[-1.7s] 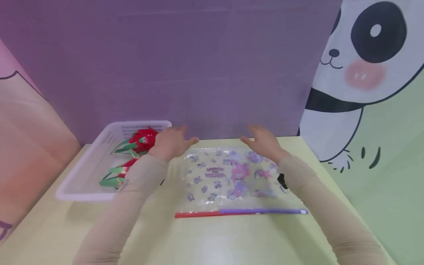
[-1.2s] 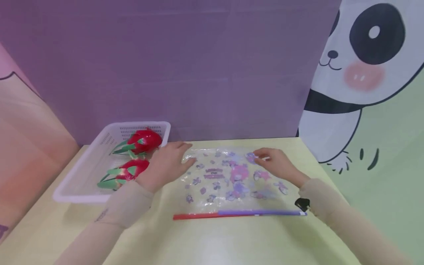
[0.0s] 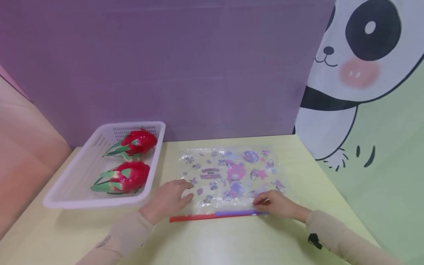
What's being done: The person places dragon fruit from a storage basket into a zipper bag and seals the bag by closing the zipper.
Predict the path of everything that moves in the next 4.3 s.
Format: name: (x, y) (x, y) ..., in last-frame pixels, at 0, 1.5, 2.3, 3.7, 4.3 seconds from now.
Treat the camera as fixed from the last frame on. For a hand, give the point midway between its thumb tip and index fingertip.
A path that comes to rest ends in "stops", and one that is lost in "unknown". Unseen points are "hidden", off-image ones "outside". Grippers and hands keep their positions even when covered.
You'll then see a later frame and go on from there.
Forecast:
clear printed bag with purple zipper: (252, 178) (252, 175) (238, 168) (224, 157) (226, 161)
left hand: (194, 191) (202, 194) (216, 167) (192, 169) (199, 170)
right hand: (255, 207) (256, 195) (231, 173) (247, 141) (244, 143)

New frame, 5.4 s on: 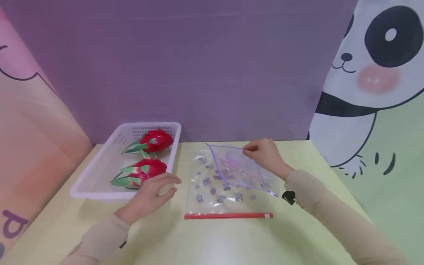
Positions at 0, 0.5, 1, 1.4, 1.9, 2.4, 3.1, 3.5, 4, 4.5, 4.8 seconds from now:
red dragon fruit: (144, 173) (144, 173) (148, 172) (148, 171) (148, 171) (148, 167) (150, 157) (159, 159) (174, 165) (196, 171) (211, 172)
left hand: (180, 186) (142, 166) (148, 170) (149, 171) (150, 171) (148, 167) (150, 159) (156, 161) (171, 167) (192, 173) (208, 174)

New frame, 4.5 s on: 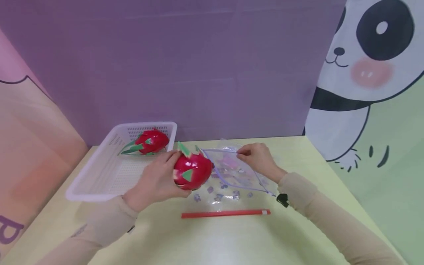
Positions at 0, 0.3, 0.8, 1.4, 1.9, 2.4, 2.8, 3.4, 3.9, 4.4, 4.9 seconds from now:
clear printed bag with purple zipper: (239, 169) (241, 170) (248, 175) (250, 175) (255, 169) (258, 152) (255, 155) (251, 176) (245, 180) (242, 180) (239, 179)
red dragon fruit: (191, 170) (206, 171) (220, 167) (222, 177) (224, 183) (224, 177) (224, 170) (231, 176) (230, 185) (223, 187) (229, 183)
left hand: (188, 172) (203, 173) (218, 168) (220, 177) (226, 182) (227, 175) (225, 168) (229, 171) (229, 181) (221, 173) (214, 176)
right hand: (237, 155) (236, 156) (236, 155) (236, 154) (230, 152) (227, 153) (229, 150) (232, 148) stops

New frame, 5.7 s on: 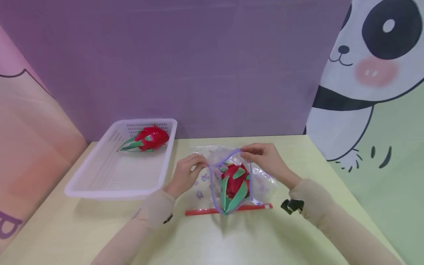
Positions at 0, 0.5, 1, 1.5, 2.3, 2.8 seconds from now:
clear printed bag with purple zipper: (239, 179) (238, 179) (238, 176) (243, 147) (246, 141) (233, 157)
red dragon fruit: (235, 184) (235, 184) (237, 182) (239, 157) (241, 160) (233, 175)
left hand: (209, 164) (209, 163) (210, 155) (218, 122) (205, 104) (191, 123)
right hand: (241, 153) (255, 184) (259, 188) (271, 133) (290, 110) (278, 126)

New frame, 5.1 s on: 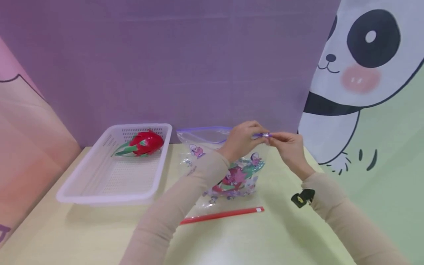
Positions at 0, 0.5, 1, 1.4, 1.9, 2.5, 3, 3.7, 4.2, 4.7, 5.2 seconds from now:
left hand: (269, 138) (267, 138) (266, 140) (264, 140) (258, 141) (252, 142) (247, 141) (240, 140) (230, 140) (221, 139) (218, 139)

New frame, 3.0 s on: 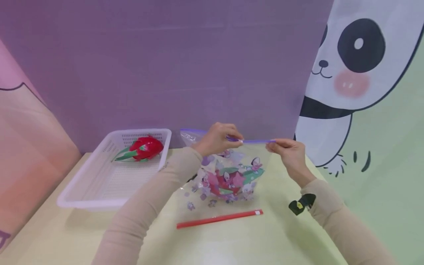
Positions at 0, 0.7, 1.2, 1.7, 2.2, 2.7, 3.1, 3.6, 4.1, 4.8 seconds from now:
left hand: (244, 143) (237, 143) (228, 142) (219, 141) (216, 141) (210, 140) (207, 141) (201, 141) (197, 141) (192, 140)

